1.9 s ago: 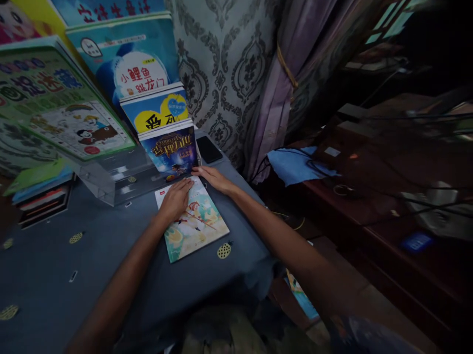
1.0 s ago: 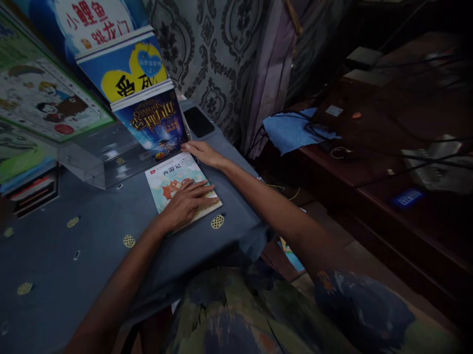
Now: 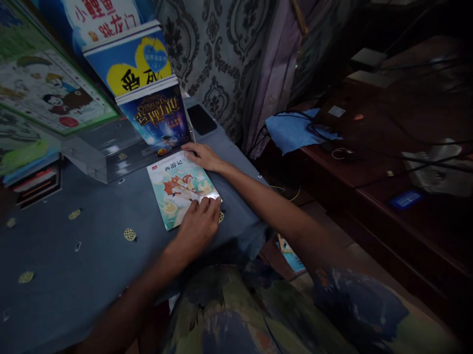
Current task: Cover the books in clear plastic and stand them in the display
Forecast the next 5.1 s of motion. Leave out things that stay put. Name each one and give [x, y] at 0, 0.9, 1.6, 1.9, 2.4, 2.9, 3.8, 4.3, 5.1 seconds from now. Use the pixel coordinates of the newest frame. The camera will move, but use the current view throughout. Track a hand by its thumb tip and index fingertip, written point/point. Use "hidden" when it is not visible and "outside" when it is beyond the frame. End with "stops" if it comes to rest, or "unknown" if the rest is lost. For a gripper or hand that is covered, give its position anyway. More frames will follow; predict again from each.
white and teal 西游记 picture book: [182, 187] [182, 188] [168, 199] stops
left hand: [213, 215]/[220, 200] [169, 251]/[179, 227] [138, 219]/[137, 213] [142, 202]/[134, 202] [203, 194]/[198, 189] stops
right hand: [184, 153]/[178, 150] [184, 160]/[178, 153] [197, 166]/[201, 168] [197, 165]/[200, 176] [199, 166]/[206, 176] [198, 166]/[198, 174] [197, 170]/[198, 176] [198, 168]/[198, 176] [203, 180]/[201, 183]

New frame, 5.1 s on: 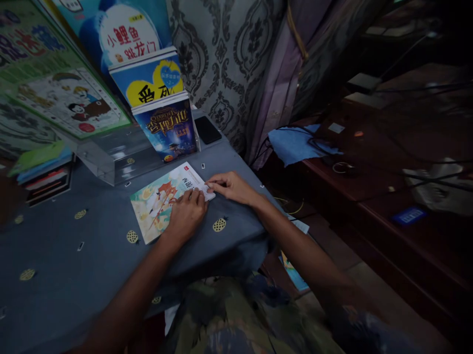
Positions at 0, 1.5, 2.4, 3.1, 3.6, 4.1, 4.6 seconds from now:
left hand: [204, 201]/[203, 195] [170, 217]/[161, 204] [195, 225]/[196, 213] stops
right hand: [207, 186]/[204, 189] [193, 179]/[186, 166] [202, 208]/[189, 204] [208, 214]/[197, 211] [208, 213]/[198, 213] [209, 214]/[198, 215] [210, 218]/[201, 219]

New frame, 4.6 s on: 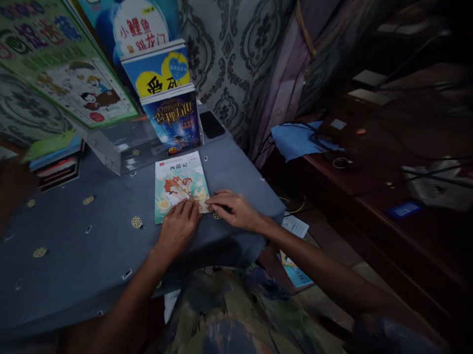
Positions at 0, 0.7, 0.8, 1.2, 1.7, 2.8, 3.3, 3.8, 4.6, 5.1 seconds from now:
white and teal 西游记 picture book: [181, 185] [181, 185] [181, 185] [182, 185] [179, 191] [169, 205] [169, 204] [170, 205] [170, 192] [169, 191]
left hand: [196, 212]/[198, 203] [199, 189]/[202, 179] [199, 177]/[201, 169] [199, 167]/[200, 158] [199, 175]/[202, 166] [198, 190]/[192, 192] [199, 190]/[192, 193] [178, 245]/[187, 211] [189, 215]/[189, 201] [186, 213]/[190, 202]
right hand: [212, 206]/[203, 206] [218, 217]/[207, 212] [218, 217]/[206, 212] [216, 220]/[207, 217] [207, 222]/[199, 222] [204, 164]/[197, 163] [208, 161]/[199, 160] [204, 173]/[199, 176] [188, 171]/[181, 166] [188, 200]/[183, 184]

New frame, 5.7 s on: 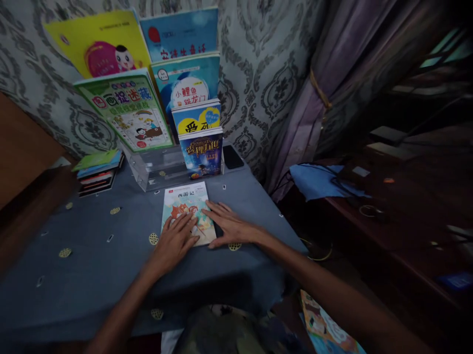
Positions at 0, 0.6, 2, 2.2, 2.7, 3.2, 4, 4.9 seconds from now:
white and teal 西游记 picture book: [187, 213] [187, 213] [188, 213] [186, 216] [174, 213] [165, 199] stops
left hand: [195, 236]/[198, 218] [187, 213]/[186, 199] [162, 199]/[163, 197] [166, 202]/[166, 200] [148, 192]/[153, 195] [127, 187]/[146, 192] [134, 192]/[149, 200] [137, 194]/[146, 202]
right hand: [208, 249]/[200, 209] [191, 199]/[195, 184] [190, 214]/[194, 197] [188, 211]/[193, 194] [186, 193]/[185, 189] [187, 188]/[186, 183] [186, 191]/[185, 187] [187, 193]/[185, 188]

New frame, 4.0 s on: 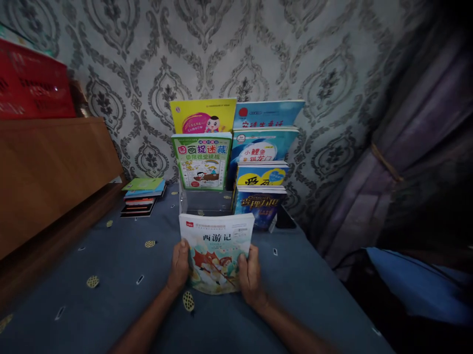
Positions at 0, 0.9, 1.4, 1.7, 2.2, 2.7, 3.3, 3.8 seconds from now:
white and teal 西游记 picture book: [215, 256] [215, 255] [213, 255] [215, 251] [212, 246] [202, 226] [202, 173] [208, 150]
right hand: [241, 253]/[237, 244] [241, 254]/[237, 246] [240, 255]/[235, 247] [239, 251]/[232, 244] [235, 242]/[232, 243] [225, 220]/[222, 223] [227, 179]/[227, 184] [231, 159]/[228, 152]

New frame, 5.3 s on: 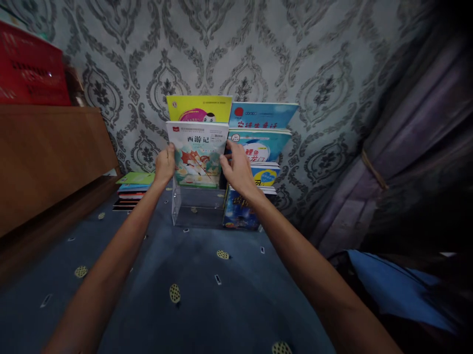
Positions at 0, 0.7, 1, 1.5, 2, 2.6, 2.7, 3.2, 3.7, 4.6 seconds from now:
white and teal 西游记 picture book: [197, 154] [199, 162] [199, 161] [199, 161] [199, 161] [197, 161] [196, 161] [196, 163] [198, 163] [208, 163]
left hand: [173, 142]/[175, 156] [171, 148]/[176, 128] [171, 147]/[174, 127] [172, 147]/[172, 131] [175, 148]/[172, 131] [174, 155]/[167, 131] [174, 158]/[166, 135] [175, 159]/[178, 155] [174, 159]/[179, 156] [151, 181]/[154, 175]
right hand: [219, 155]/[221, 139] [222, 155]/[221, 137] [222, 154]/[221, 133] [219, 153]/[222, 131] [217, 153]/[220, 130] [234, 162]/[235, 139] [230, 169]/[230, 148] [212, 176]/[218, 160] [210, 183]/[214, 168] [182, 238]/[183, 235]

